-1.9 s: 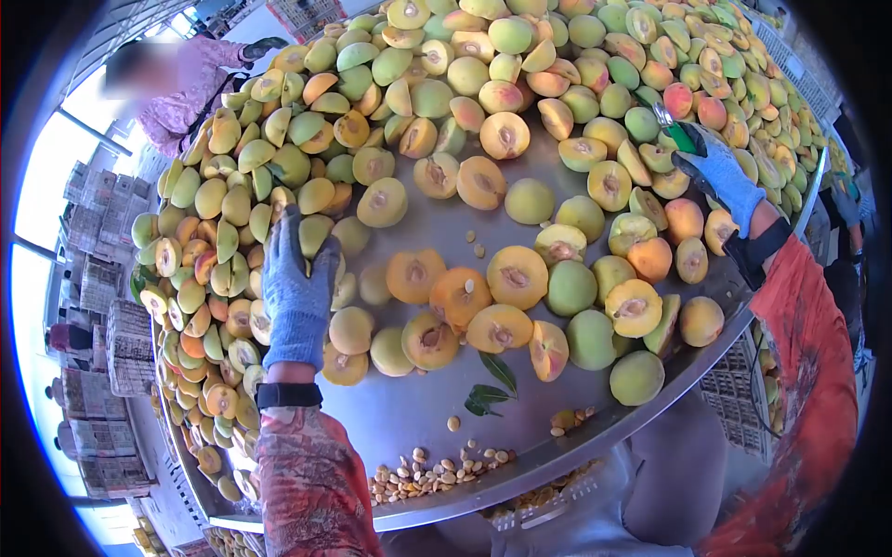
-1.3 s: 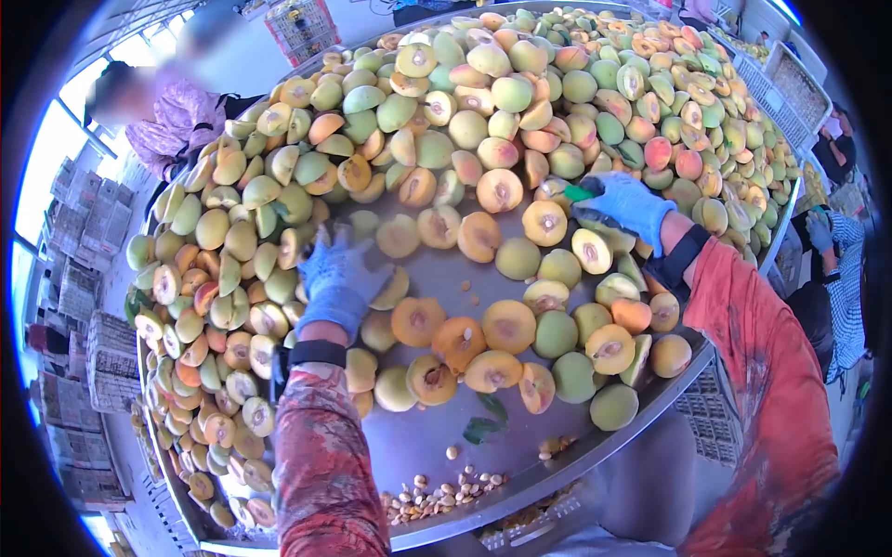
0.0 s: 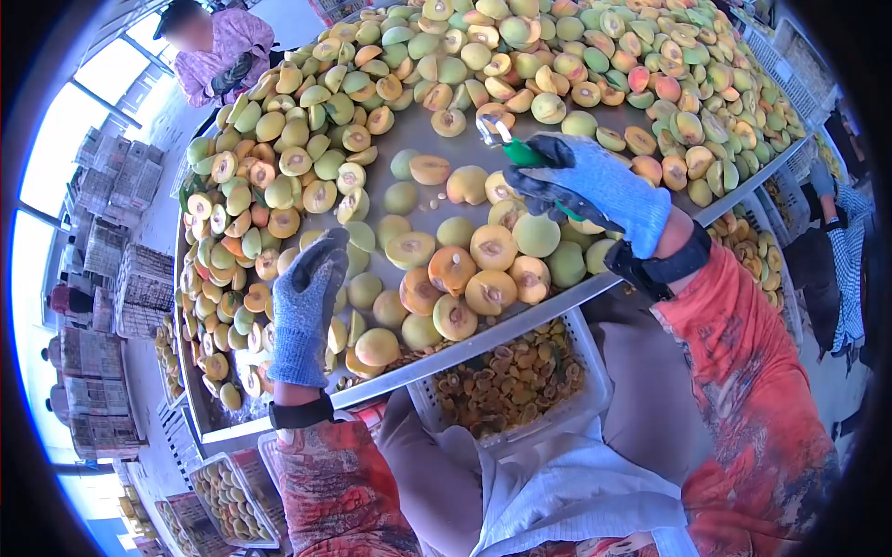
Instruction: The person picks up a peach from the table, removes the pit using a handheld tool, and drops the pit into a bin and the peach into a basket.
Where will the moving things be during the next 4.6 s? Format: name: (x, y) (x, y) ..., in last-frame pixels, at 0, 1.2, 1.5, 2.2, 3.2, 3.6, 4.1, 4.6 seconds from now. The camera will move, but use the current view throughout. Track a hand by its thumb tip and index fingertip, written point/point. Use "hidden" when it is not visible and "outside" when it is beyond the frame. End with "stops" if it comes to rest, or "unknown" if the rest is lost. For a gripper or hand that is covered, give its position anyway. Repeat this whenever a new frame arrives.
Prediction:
green-handled pitting tool: (519, 153) (585, 423) (510, 476) (526, 507) (561, 467) (555, 479) (561, 440) (568, 430)
yellow peach half: hidden (375, 337) (466, 472) (501, 490) (526, 431) (513, 437) (519, 398) (426, 410)
left hand: (336, 262)/(334, 238) (377, 339)/(367, 311) (437, 461)/(459, 437) (482, 488)/(477, 464) (512, 417)/(510, 400) (501, 410)/(507, 404) (503, 370)/(508, 364) (391, 389)/(412, 382)
right hand: (514, 176)/(516, 181) (586, 435)/(587, 408) (520, 497)/(521, 463) (528, 522)/(530, 507) (563, 501)/(555, 474) (565, 512)/(542, 493) (563, 476)/(541, 451) (566, 474)/(546, 449)

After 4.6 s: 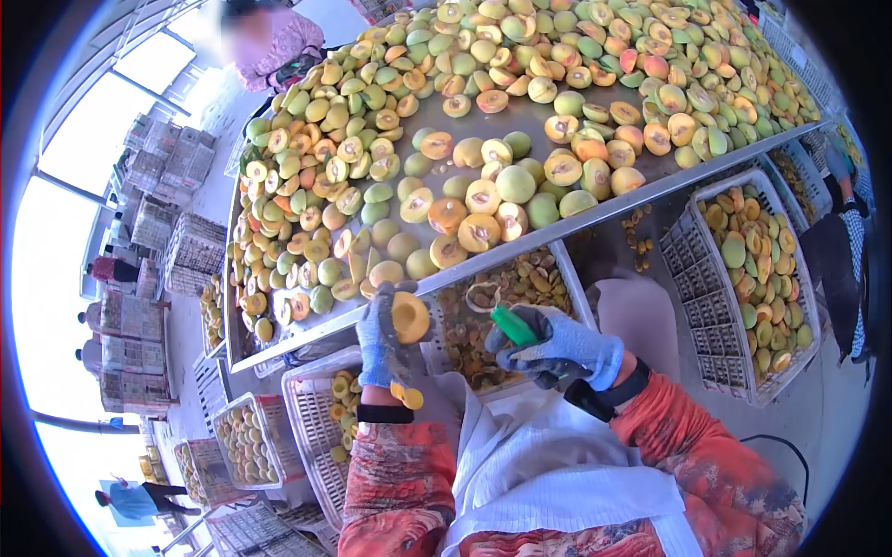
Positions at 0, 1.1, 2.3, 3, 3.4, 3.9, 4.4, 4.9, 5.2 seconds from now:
green-handled pitting tool: (510, 324) (495, 350) (508, 388) (500, 381) (503, 395) (502, 378) (519, 370) (521, 352) (523, 316)
yellow peach half: (386, 276) (353, 314) (482, 381) (479, 373) (486, 379) (480, 358) (497, 349) (473, 327) (442, 325)
left hand: (382, 291)/(402, 293) (332, 300)/(361, 287) (464, 360)/(480, 341) (459, 352)/(464, 336) (475, 350)/(485, 339) (476, 328)/(485, 320) (488, 323)/(494, 314) (453, 294)/(478, 287) (429, 313)/(432, 291)
right hand: (504, 366)/(493, 344) (497, 375)/(503, 356) (514, 408)/(522, 377) (504, 406)/(507, 380) (517, 415)/(513, 385) (509, 409)/(501, 387) (534, 401)/(525, 384) (520, 379)/(505, 366) (521, 334)/(531, 317)

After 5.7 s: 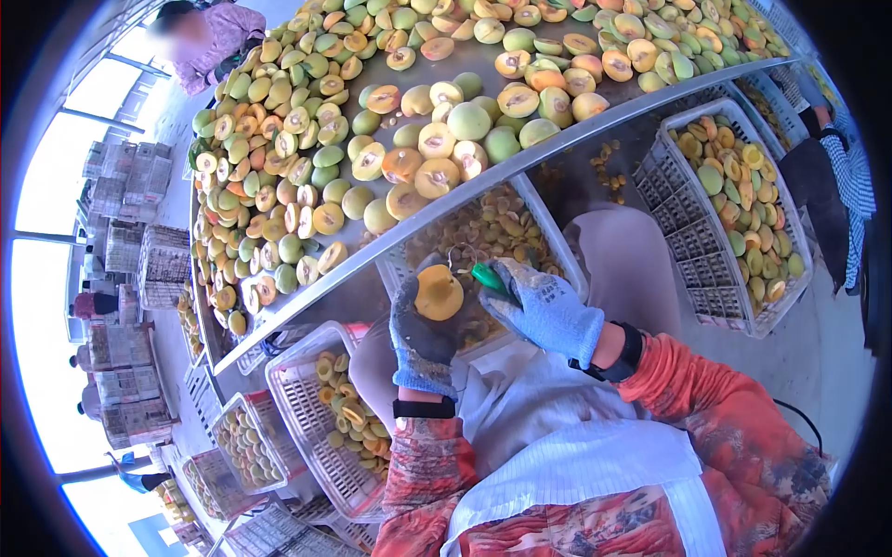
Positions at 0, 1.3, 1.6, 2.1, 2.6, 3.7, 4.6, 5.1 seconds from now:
green-handled pitting tool: (486, 277) (480, 255) (492, 282) (501, 269) (441, 311) (457, 349) (435, 385) (460, 372)
yellow peach half: (438, 292) (356, 381) hidden hidden hidden hidden hidden hidden
yellow-green peach half: (381, 214) (381, 214) (381, 214) (402, 198) (395, 296) (435, 334) (387, 359) (413, 341)
left hand: (403, 281)/(430, 268) (330, 362)/(339, 351) (319, 312)/(314, 296) (407, 204)/(387, 185) (358, 280)/(387, 258) (418, 330)/(410, 303) (372, 355)/(379, 329) (401, 337)/(403, 309)
right hand: (488, 300)/(495, 268) (478, 285)/(477, 250) (495, 299)/(494, 262) (502, 284)/(507, 258) (452, 337)/(458, 301) (461, 365)/(465, 384) (492, 500)/(444, 227) (537, 431)/(507, 148)

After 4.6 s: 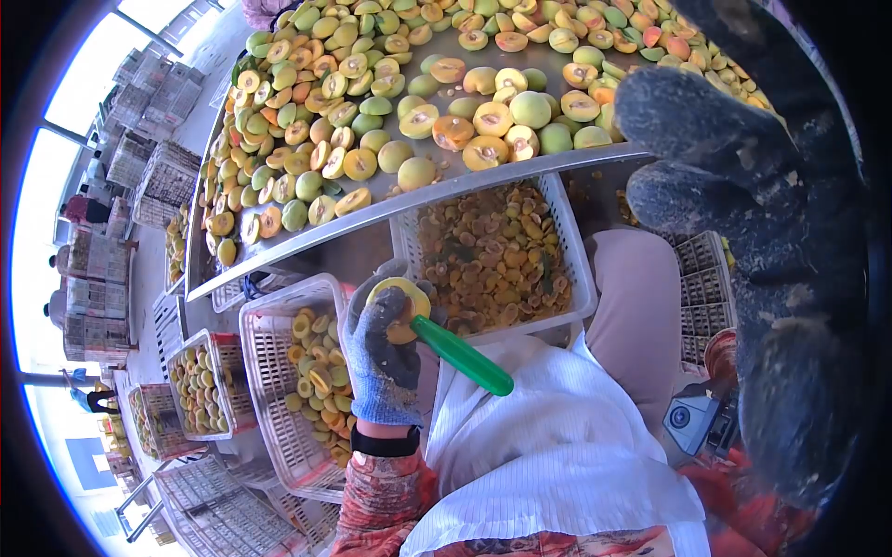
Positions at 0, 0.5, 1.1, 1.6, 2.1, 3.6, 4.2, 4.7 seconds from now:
green-handled pitting tool: (449, 348) (484, 336) (527, 275) (540, 268) (508, 307) (505, 326) (512, 331) (500, 331)
yellow-green peach half: (400, 309) (437, 294) (469, 249) (453, 265) (476, 288) (478, 287) (484, 302) (478, 305)
left hand: (390, 296)/(401, 273) (433, 281)/(436, 257) (456, 247)/(447, 212) (450, 253)/(457, 236) (461, 261)/(481, 248) (452, 265)/(456, 249) (467, 272)/(473, 258) (466, 280)/(472, 267)
right hand: (689, 379)/(691, 67) (702, 311)/(699, 62) (513, 292)/(511, 265) (530, 287)/(536, 239) (505, 327)/(523, 304) (504, 359)/(503, 314) (516, 363)/(510, 327) (503, 369)/(501, 350)

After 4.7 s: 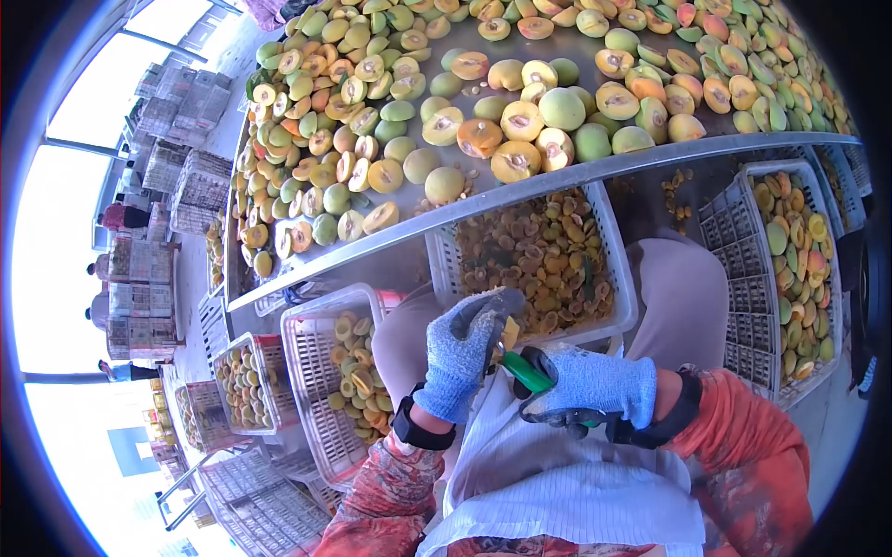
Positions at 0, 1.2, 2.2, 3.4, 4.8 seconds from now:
green-handled pitting tool: (524, 370) (541, 291) (507, 355) (523, 293) (505, 360)
yellow-green peach half: (507, 334) (493, 292) (496, 307) hidden hidden
yellow-green peach half: (443, 185) (443, 185) (443, 185) (411, 255) (475, 331)
left hand: (493, 314)/(501, 296) (466, 284)/(478, 253) (464, 279)/(497, 259) (386, 244)/(409, 218) (453, 304)/(455, 280)
right hand: (523, 413)/(525, 387) (533, 309)/(532, 293) (517, 379)/(517, 333) (521, 319)/(525, 276) (505, 366)/(507, 374)

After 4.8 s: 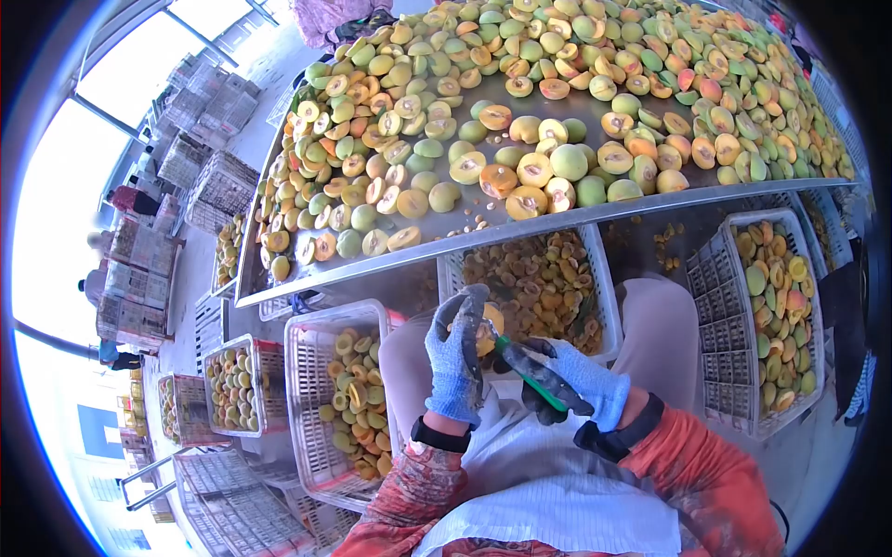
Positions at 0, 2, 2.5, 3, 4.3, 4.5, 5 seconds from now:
green-handled pitting tool: (510, 352) (539, 337) (549, 326) (523, 323) (518, 359) (527, 334) (530, 346)
yellow-green peach half: (486, 329) (376, 349) hidden hidden hidden hidden hidden
yellow peach half: (404, 240) (404, 240) (419, 227) (456, 296) (496, 326) (497, 310) (502, 327)
left hand: (471, 304)/(473, 288) (368, 329)/(375, 321) (424, 237)/(404, 223) (435, 279)/(447, 265) (474, 305)/(481, 286) (473, 302)/(485, 271) (490, 313)/(503, 280)
right hand: (511, 353)/(509, 368) (529, 360)/(539, 339) (540, 344)/(549, 319) (525, 345)/(533, 305) (514, 378)/(510, 375) (522, 359)/(534, 339) (530, 373)/(545, 339)

